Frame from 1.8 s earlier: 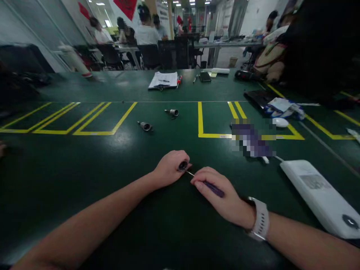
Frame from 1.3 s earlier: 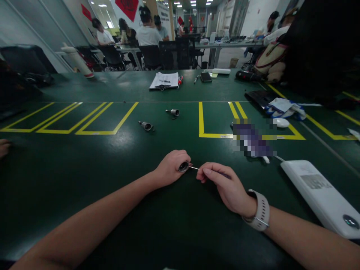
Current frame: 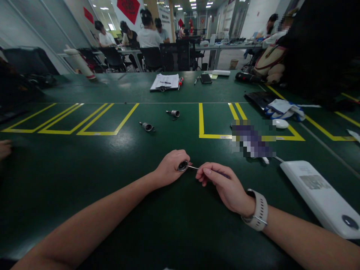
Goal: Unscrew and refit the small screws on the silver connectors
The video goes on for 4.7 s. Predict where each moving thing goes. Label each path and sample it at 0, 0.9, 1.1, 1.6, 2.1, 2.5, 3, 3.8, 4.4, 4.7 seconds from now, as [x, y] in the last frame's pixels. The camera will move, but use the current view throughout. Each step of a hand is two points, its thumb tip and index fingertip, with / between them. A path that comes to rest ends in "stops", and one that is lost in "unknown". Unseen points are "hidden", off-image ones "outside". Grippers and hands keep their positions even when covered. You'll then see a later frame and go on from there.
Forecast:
purple-handled screwdriver: [213, 172] [210, 169] [213, 172] [213, 172] [216, 177] [216, 176] [219, 178] [211, 181] [214, 172] [214, 173]
right hand: [204, 170]/[198, 176] [207, 165]/[202, 172] [206, 169]/[199, 176] [205, 168]/[200, 176] [207, 172]/[205, 183] [206, 171]/[204, 181] [209, 173]/[205, 183] [201, 178]/[195, 183] [206, 167]/[200, 176] [204, 170]/[198, 178]

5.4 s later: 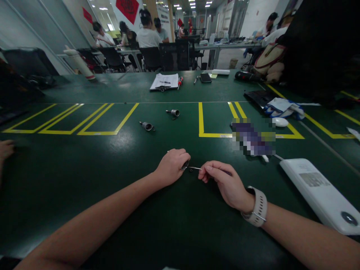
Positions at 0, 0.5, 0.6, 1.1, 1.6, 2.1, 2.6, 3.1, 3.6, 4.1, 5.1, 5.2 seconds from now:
silver connector: [185, 165] [185, 167] [185, 168] [183, 158] [174, 149] [168, 151] [176, 156] [178, 158] [179, 158] [183, 164] [179, 164] [180, 164]
purple-handled screwdriver: [213, 170] [213, 171] [214, 172] [219, 169] [206, 172] [204, 175] [220, 162] [217, 175] [223, 193] [211, 199] [218, 170] [218, 170]
left hand: [184, 163]/[186, 165] [186, 163]/[187, 165] [185, 163]/[187, 166] [184, 157]/[184, 159] [182, 151]/[178, 147] [185, 152]/[179, 145] [178, 160]/[179, 147] [181, 161]/[181, 150] [181, 162]/[180, 151] [186, 169]/[186, 156] [183, 165]/[182, 155] [183, 165]/[183, 155]
right hand: [205, 167]/[200, 176] [202, 170]/[197, 176] [202, 170]/[198, 177] [210, 165]/[207, 174] [201, 171]/[194, 166] [201, 175]/[193, 169] [213, 156]/[210, 166] [204, 171]/[206, 179] [208, 187]/[199, 183] [200, 194]/[191, 190] [208, 167]/[205, 174] [206, 166]/[204, 173]

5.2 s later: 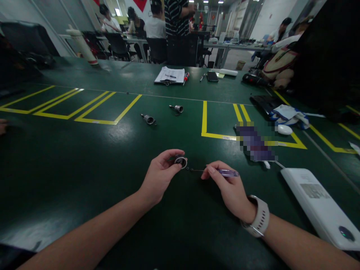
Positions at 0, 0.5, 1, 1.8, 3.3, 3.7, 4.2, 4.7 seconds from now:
silver connector: [181, 162] [181, 162] [183, 163] [184, 169] [181, 158] [185, 163] [187, 169] [184, 168]
purple-handled screwdriver: [220, 173] [220, 183] [218, 202] [213, 204] [218, 189] [215, 196] stops
left hand: [184, 164]/[184, 153] [184, 164]/[183, 154] [186, 165]/[187, 154] [186, 167]/[191, 160] [186, 162]/[181, 149] [189, 167]/[185, 156] [187, 169]/[189, 162] [186, 166]/[187, 162]
right hand: [208, 167]/[205, 174] [207, 177]/[207, 186] [205, 196]/[198, 193] [199, 193]/[193, 192] [205, 182]/[200, 188] [203, 194]/[197, 188] [200, 196]/[195, 190] [201, 195]/[195, 191]

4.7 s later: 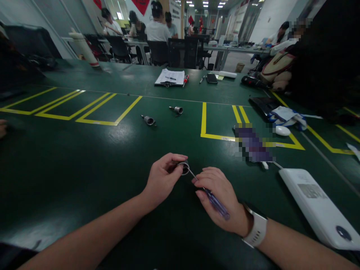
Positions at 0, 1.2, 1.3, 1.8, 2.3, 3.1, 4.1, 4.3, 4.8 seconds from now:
silver connector: [183, 168] [186, 149] [185, 150] [188, 156] [189, 159] [187, 156] [187, 148] [183, 145] [186, 151]
purple-handled screwdriver: [211, 197] [217, 169] [216, 169] [218, 166] [217, 172] [217, 169] [213, 163] [210, 158] [215, 162]
left hand: [185, 166]/[186, 162] [197, 151]/[189, 152] [196, 151]/[189, 153] [196, 155]/[191, 158] [197, 157]/[193, 161] [197, 156]/[191, 158] [197, 153]/[191, 150] [194, 151]/[188, 149] [193, 150]/[187, 154]
right hand: [199, 195]/[193, 190] [207, 169]/[204, 165] [207, 169]/[203, 165] [208, 164]/[203, 166] [207, 169]/[203, 170] [208, 166]/[201, 168] [202, 161]/[197, 160] [199, 155]/[195, 156] [204, 157]/[199, 162]

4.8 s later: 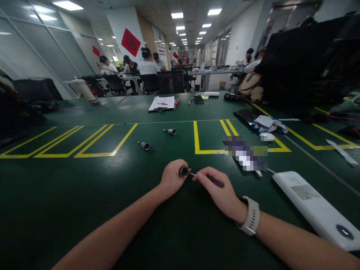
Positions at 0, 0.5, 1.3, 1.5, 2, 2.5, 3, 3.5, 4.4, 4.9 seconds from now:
right hand: [199, 175]/[195, 181] [203, 169]/[200, 175] [205, 168]/[203, 177] [201, 174]/[199, 184] [204, 170]/[202, 180] [204, 171]/[203, 179] [202, 174]/[201, 185] [205, 172]/[203, 183] [203, 173]/[202, 184] [205, 169]/[205, 178]

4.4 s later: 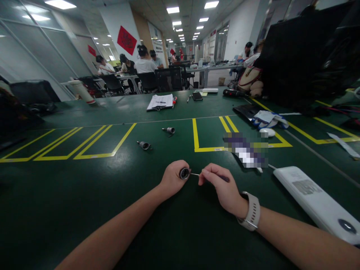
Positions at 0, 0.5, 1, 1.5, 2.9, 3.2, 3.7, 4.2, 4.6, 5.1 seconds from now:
purple-handled screwdriver: [214, 176] [210, 174] [213, 174] [210, 173] [209, 176] [205, 180] [208, 178] [210, 176] [210, 174] [211, 177]
right hand: [202, 171]/[201, 182] [204, 167]/[204, 176] [202, 169]/[201, 180] [205, 166]/[205, 173] [198, 172]/[197, 181] [195, 178]/[191, 186] [198, 173]/[195, 183] [199, 172]/[196, 182] [200, 169]/[197, 179] [199, 173]/[196, 181]

